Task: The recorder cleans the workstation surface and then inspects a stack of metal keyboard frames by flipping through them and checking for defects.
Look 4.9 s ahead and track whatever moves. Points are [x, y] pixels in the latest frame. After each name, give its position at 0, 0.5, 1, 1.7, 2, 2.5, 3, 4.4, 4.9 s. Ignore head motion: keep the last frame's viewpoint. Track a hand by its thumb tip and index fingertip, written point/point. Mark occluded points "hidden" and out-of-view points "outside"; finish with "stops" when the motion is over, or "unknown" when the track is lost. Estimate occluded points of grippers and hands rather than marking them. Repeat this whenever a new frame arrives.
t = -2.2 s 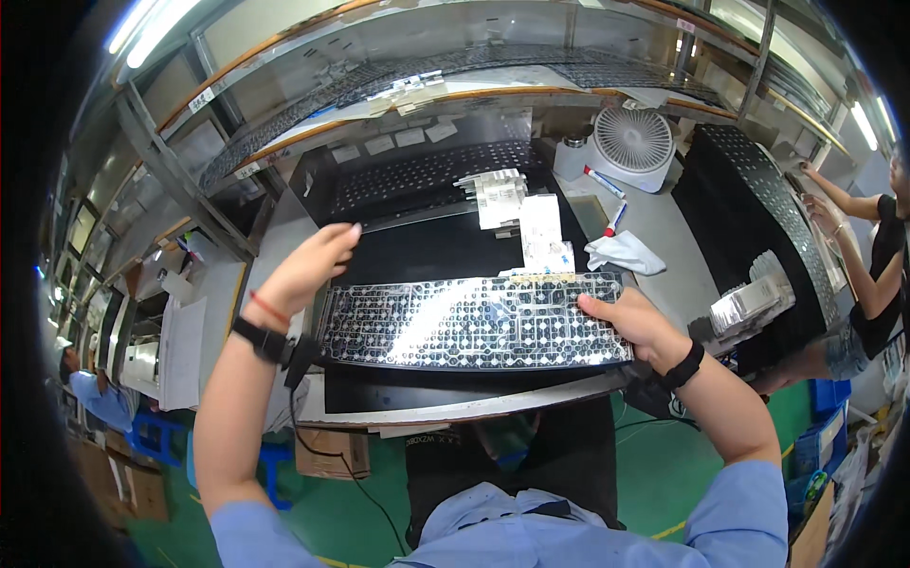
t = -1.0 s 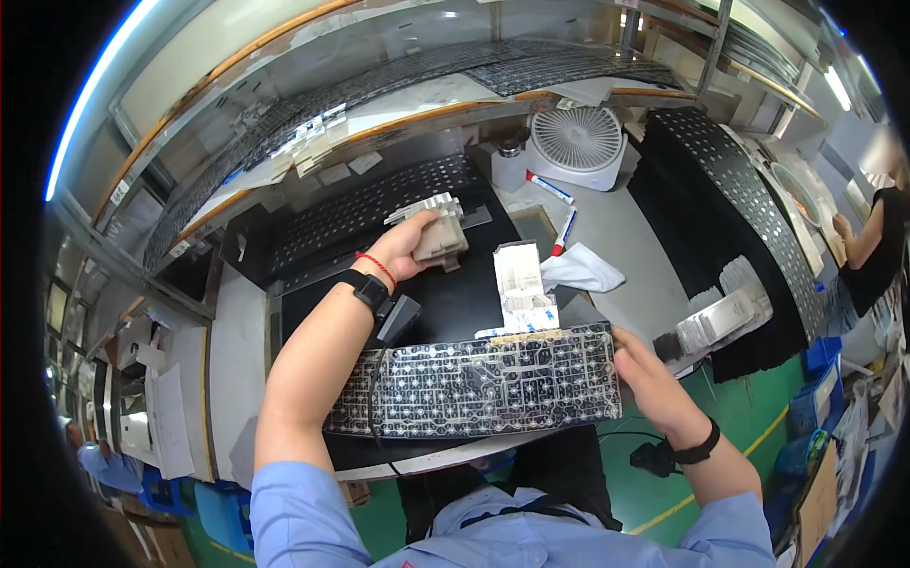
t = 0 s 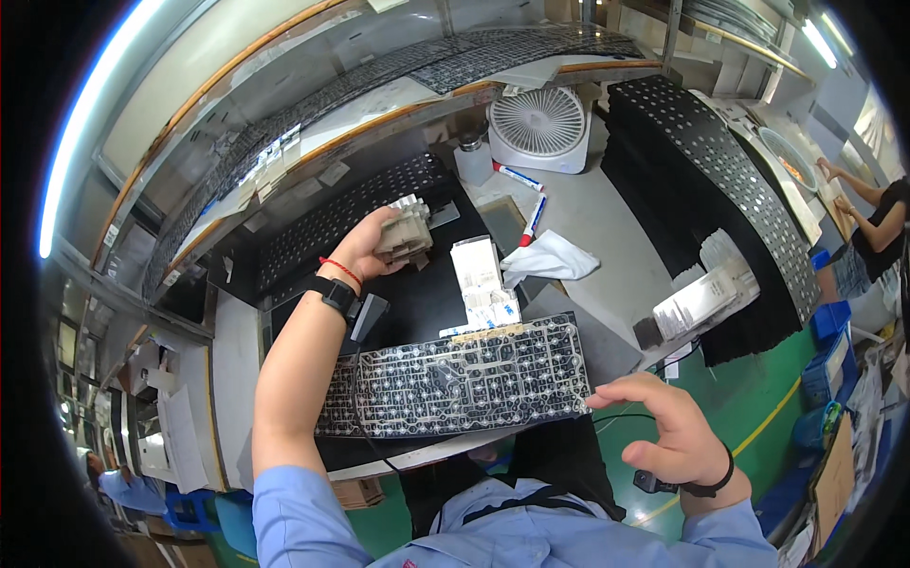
thick stack of keyboard circuit sheets: [346, 216] [343, 219] [327, 214] [319, 224] [317, 228] [310, 227] [325, 216] [325, 218] [269, 289]
left hand: [395, 210]/[409, 219] [407, 212]/[419, 215] [396, 202]/[403, 199] [398, 202]/[404, 196] [397, 186]/[402, 177] [385, 184]/[398, 180] [371, 198]/[394, 213] [296, 259]/[294, 226] [240, 329]/[229, 295]
right hand: [614, 461]/[602, 388] [442, 193]/[420, 182] [485, 218]/[444, 225] [447, 207]/[407, 169] [439, 206]/[391, 162] [421, 191]/[386, 157] [423, 190]/[393, 166] [412, 187]/[395, 165] [375, 242]/[339, 205]

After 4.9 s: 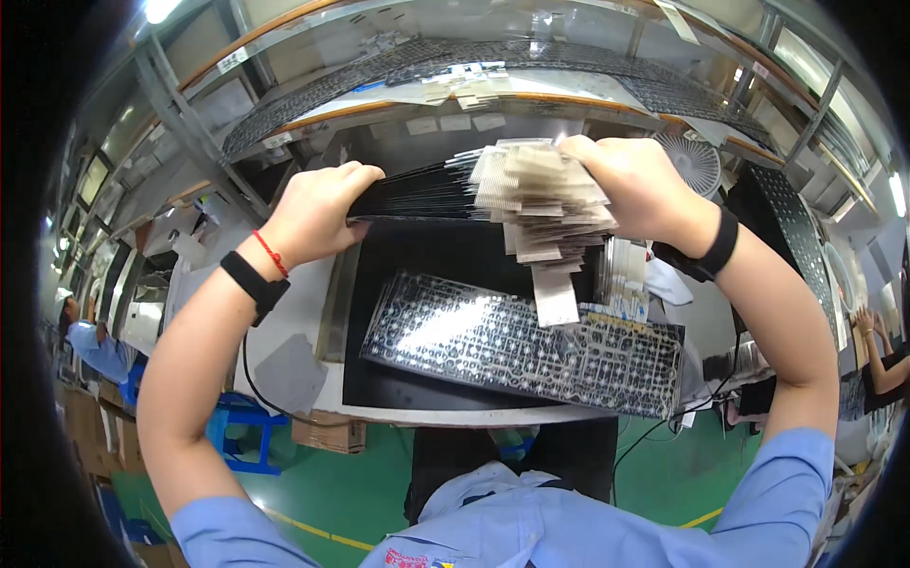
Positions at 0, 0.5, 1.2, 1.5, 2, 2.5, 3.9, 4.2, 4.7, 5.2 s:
thick stack of keyboard circuit sheets: [462, 192] [515, 312] [521, 312] [515, 311] [511, 315] [500, 311] [517, 314] [529, 328] [538, 329] [516, 238]
left hand: [362, 220]/[375, 180] [425, 308]/[459, 255] [439, 318]/[481, 229] [440, 317]/[475, 230] [437, 327]/[466, 262] [343, 295]/[342, 229] [496, 370]/[508, 239] [515, 356]/[539, 258] [538, 351]/[559, 286] [436, 285]/[430, 258]
right hand: [577, 201]/[569, 154] [653, 356]/[656, 288] [634, 371]/[676, 266] [630, 365]/[673, 265] [637, 376]/[697, 298] [633, 373]/[699, 292] [630, 365]/[670, 320] [622, 391]/[703, 300] [602, 383]/[678, 300] [615, 436]/[666, 340]

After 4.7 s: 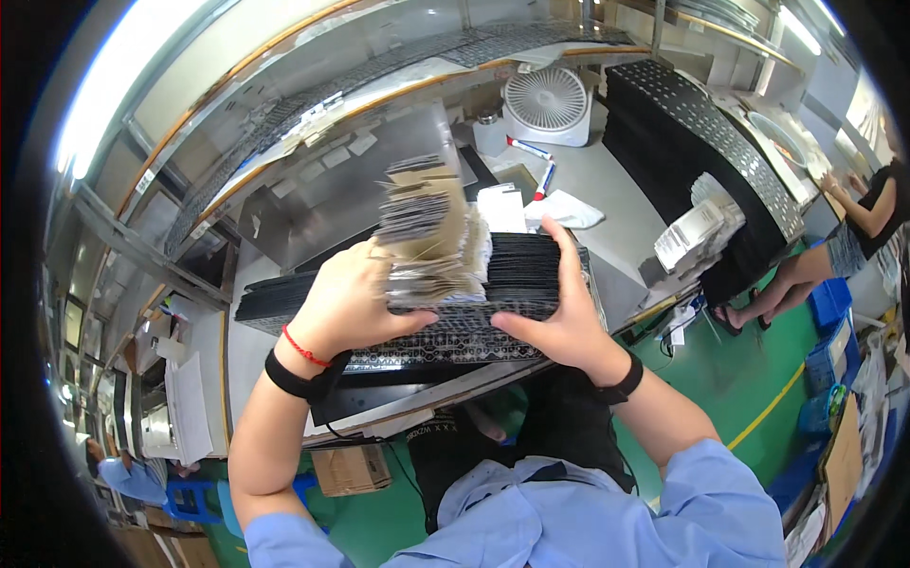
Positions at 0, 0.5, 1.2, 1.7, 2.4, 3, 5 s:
thick stack of keyboard circuit sheets: [412, 295] [389, 228] [198, 471] [270, 482] [333, 425] [380, 432] [436, 306]
left hand: [428, 316]/[421, 252] [328, 292]/[323, 274] [156, 516]/[144, 472] [199, 503]/[199, 460] [227, 457]/[238, 395] [255, 453]/[255, 392] [318, 478]/[335, 411]
right hand: [496, 324]/[546, 217] [563, 377]/[566, 262] [582, 340]/[577, 233] [594, 308]/[610, 264] [522, 477]/[556, 351] [528, 459]/[561, 367] [577, 271]/[571, 259]

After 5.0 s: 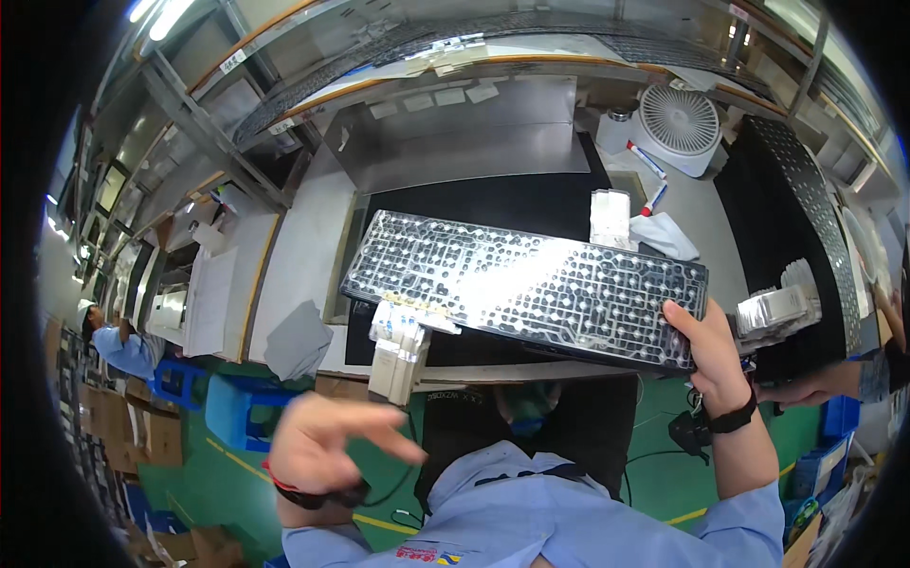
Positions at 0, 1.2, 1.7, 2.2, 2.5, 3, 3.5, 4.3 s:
thick stack of keyboard circuit sheets: [523, 287] [516, 317] [494, 287] stops
white wiping cloth: [663, 236] [663, 236] [663, 236] [659, 234] [671, 217] [760, 270] [560, 166] [348, 268]
left hand: [353, 441]/[391, 371] [381, 243]/[404, 214] [348, 232]/[353, 217] [284, 430]/[281, 416] [333, 470]/[337, 466] [406, 443]/[408, 440] [407, 459]/[405, 452] [373, 524]/[384, 527]
right hand: [670, 303]/[664, 288] [754, 341]/[725, 304] [758, 319]/[747, 298] [677, 241]/[669, 228] [682, 231]/[681, 225] [800, 253]/[804, 237] [583, 140]/[572, 138] [359, 253]/[364, 250]

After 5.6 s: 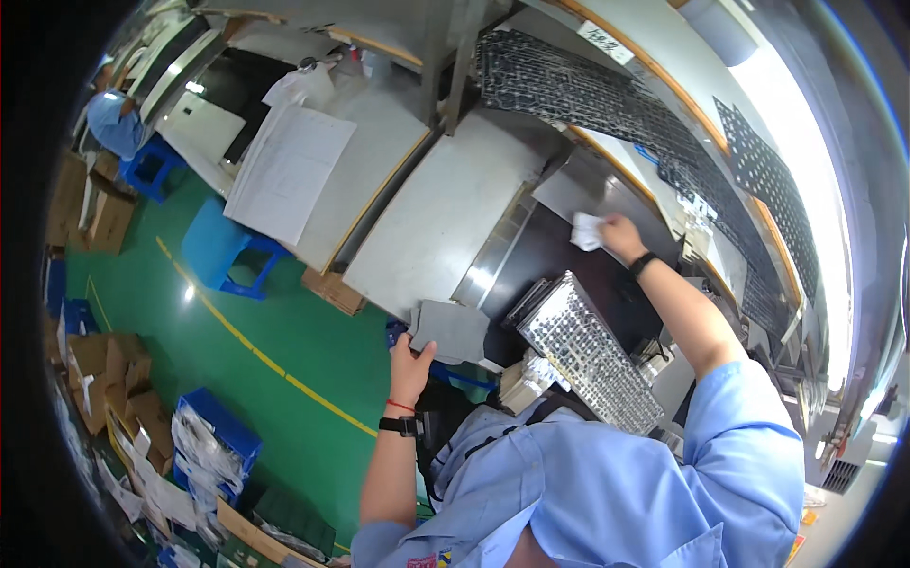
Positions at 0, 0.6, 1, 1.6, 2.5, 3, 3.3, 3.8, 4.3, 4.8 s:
white wiping cloth: [587, 231] [592, 183] [574, 234] [550, 229] [621, 243] [585, 197] [561, 169] [612, 226] [573, 241] [628, 268]
left hand: [431, 342]/[419, 332] [350, 391]/[348, 382] [323, 397]/[325, 387] [311, 417]/[312, 406] [309, 418]/[310, 406] [309, 438]/[310, 425] [311, 456]/[311, 447] [312, 405]/[314, 394] [316, 394]/[318, 384] [313, 383]/[315, 372]
right hand: [603, 227]/[604, 229] [587, 196]/[584, 182] [595, 244]/[592, 239] [568, 232]/[566, 226] [623, 235]/[621, 233] [592, 206]/[588, 189] [554, 180]/[548, 174] [626, 236]/[624, 232] [553, 262]/[547, 256] [638, 282]/[633, 269]

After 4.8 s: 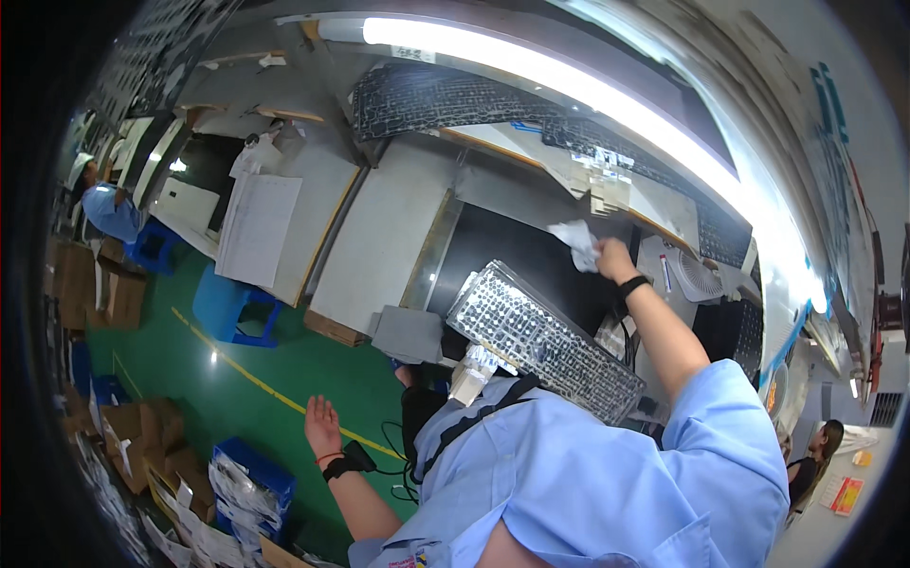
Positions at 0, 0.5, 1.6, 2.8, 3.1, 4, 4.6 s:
thick stack of keyboard circuit sheets: [543, 341] [543, 341] [543, 341] [540, 359] stops
white wiping cloth: [577, 243] [523, 234] [443, 218] stops
left hand: [309, 402]/[313, 394] [313, 418]/[316, 409] [257, 413]/[263, 405] [492, 303]/[490, 277] [492, 304]/[491, 277] [486, 301]/[483, 277] [485, 302]/[481, 283]
right hand: [597, 254]/[590, 244] [524, 238]/[521, 237] [545, 242]/[564, 212] [592, 398]/[621, 394] [607, 378]/[614, 373] [607, 488]/[611, 477] [552, 436]/[603, 424]

